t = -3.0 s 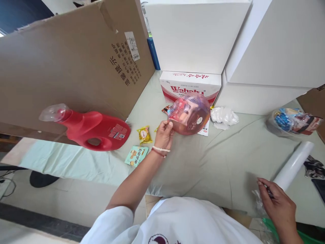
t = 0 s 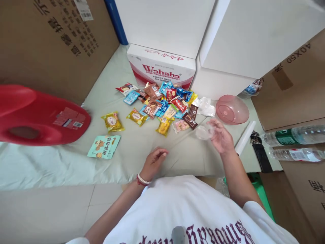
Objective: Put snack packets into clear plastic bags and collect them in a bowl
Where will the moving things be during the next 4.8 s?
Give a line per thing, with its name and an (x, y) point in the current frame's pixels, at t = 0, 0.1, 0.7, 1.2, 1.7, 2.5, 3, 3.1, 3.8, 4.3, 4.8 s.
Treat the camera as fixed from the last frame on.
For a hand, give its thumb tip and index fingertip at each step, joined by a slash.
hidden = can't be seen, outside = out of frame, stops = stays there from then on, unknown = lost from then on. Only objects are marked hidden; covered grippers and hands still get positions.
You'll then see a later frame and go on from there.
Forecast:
clear plastic bag: (204, 131) (189, 143) (172, 149) (176, 149) (184, 149) (178, 154) (185, 150) (187, 151) (185, 152) (189, 154) (180, 152)
left hand: (167, 153)/(168, 152) (172, 154)/(170, 146) (170, 151)/(169, 151) (173, 157)/(169, 156) (180, 153)/(176, 155) (153, 145)/(151, 143) (177, 155)/(178, 157) (177, 154)/(178, 156) (177, 154)/(178, 156) (172, 149)/(172, 152) (166, 150)/(170, 148)
right hand: (214, 128)/(211, 120) (200, 137)/(198, 129) (179, 155)/(178, 149) (181, 150)/(183, 153) (190, 147)/(190, 146) (199, 150)/(200, 150) (210, 145)/(210, 143) (211, 146)/(211, 146) (203, 159)/(202, 161) (185, 155)/(186, 157) (188, 150)/(188, 151)

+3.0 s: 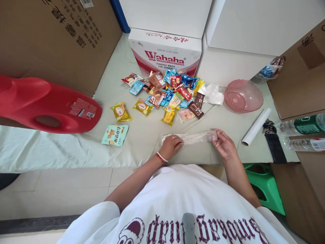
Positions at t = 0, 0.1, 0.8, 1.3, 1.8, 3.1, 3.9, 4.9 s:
clear plastic bag: (190, 139) (192, 140) (191, 141) (194, 142) (185, 140) (190, 145) (190, 147) (189, 142)
left hand: (183, 143)/(184, 145) (182, 142)/(184, 144) (183, 143)/(184, 145) (177, 137)/(177, 140) (172, 139)/(175, 136) (192, 133)/(192, 131) (196, 129)/(194, 130) (182, 128)/(178, 130)
right hand: (216, 133)/(216, 131) (218, 135)/(218, 135) (208, 147)/(207, 150) (190, 143)/(191, 145) (194, 138)/(194, 140) (201, 132)/(199, 125) (196, 136)/(195, 128) (202, 128)/(203, 129)

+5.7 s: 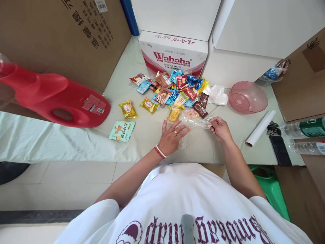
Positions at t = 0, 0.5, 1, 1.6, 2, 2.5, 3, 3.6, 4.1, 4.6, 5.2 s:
clear plastic bag: (192, 126) (193, 132) (195, 134) (200, 137) (204, 140) (199, 142) (199, 141) (197, 144) (196, 142) (196, 141) (191, 132)
pair of dark brown snack packets: (202, 106) (202, 106) (202, 106) (202, 106) (202, 106) (200, 106) (204, 100) (194, 138) stops
left hand: (177, 136)/(187, 132) (180, 136)/(185, 137) (169, 137)/(170, 144) (184, 135)/(189, 134) (185, 157)/(191, 136) (181, 164)/(191, 143) (182, 158)/(191, 137) (178, 157)/(185, 133) (171, 151)/(180, 142) (172, 166)/(179, 144) (165, 136)/(165, 132)
right hand: (208, 120)/(211, 121) (196, 140)/(190, 139) (220, 154)/(210, 152) (226, 155)/(217, 155) (240, 149)/(234, 146) (195, 116)/(200, 110) (201, 106)/(207, 101) (199, 143)/(192, 135) (211, 169)/(205, 157) (213, 142)/(210, 144) (215, 125)/(215, 124)

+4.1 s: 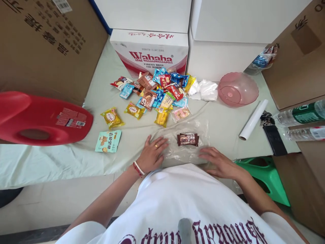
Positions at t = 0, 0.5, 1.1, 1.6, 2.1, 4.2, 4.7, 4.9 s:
clear plastic bag: (188, 142) (188, 142) (182, 133) (185, 136) (182, 139) hidden (225, 90) (225, 90)
pair of dark brown snack packets: (187, 140) (187, 140) (187, 140) (190, 138) (184, 139) hidden (225, 90) (225, 90)
mint green snack packet: (108, 141) (108, 141) (108, 141) (108, 141) (108, 141) (108, 141) (108, 141) (118, 132)
left hand: (162, 156)/(171, 145) (166, 171)/(171, 147) (153, 141)/(154, 137) (181, 144)/(189, 138) (160, 134)/(157, 128) (138, 153)/(139, 150) (98, 153)/(92, 150) (107, 130)/(97, 127)
right hand: (205, 169)/(198, 157) (204, 142)/(202, 143) (206, 123)/(206, 121) (187, 130)/(184, 132) (192, 143)/(184, 143) unknown

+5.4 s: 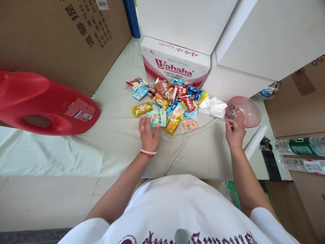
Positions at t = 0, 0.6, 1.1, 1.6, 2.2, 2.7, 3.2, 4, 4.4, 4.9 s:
clear plastic bag: hidden (214, 104) (198, 148) (196, 152) (196, 152) (184, 153) (190, 150) (189, 153) (192, 153) (189, 148)
left hand: (158, 125)/(152, 119) (132, 158)/(134, 157) (196, 156)/(192, 149) (196, 148)/(191, 151) (187, 145)/(182, 148) (183, 142)/(183, 145) (193, 155)/(187, 154) (189, 146)/(183, 150) (184, 146)/(180, 150) (177, 148)/(171, 150)
right hand: (227, 123)/(225, 121) (209, 106)/(207, 106) (204, 147)/(205, 148) (213, 150)/(209, 147) (209, 147)/(207, 147) (188, 157)/(188, 155) (196, 153)/(196, 154) (199, 160)/(194, 160) (197, 163)/(200, 154) (202, 156)/(199, 154)

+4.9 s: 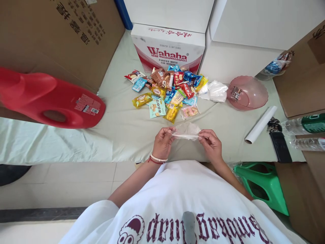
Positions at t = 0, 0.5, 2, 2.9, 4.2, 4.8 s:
clear plastic bag: (186, 132) (187, 139) (185, 143) (186, 135) stops
left hand: (174, 132)/(170, 135) (186, 134)/(183, 130) (177, 130)/(181, 131) (176, 136)/(172, 128) (173, 141)/(170, 147) (184, 145)/(180, 147)
right hand: (200, 138)/(197, 137) (195, 152)/(189, 152) (193, 127)/(195, 126) (204, 127)/(205, 128) (186, 147)/(188, 149) (187, 142)/(186, 146)

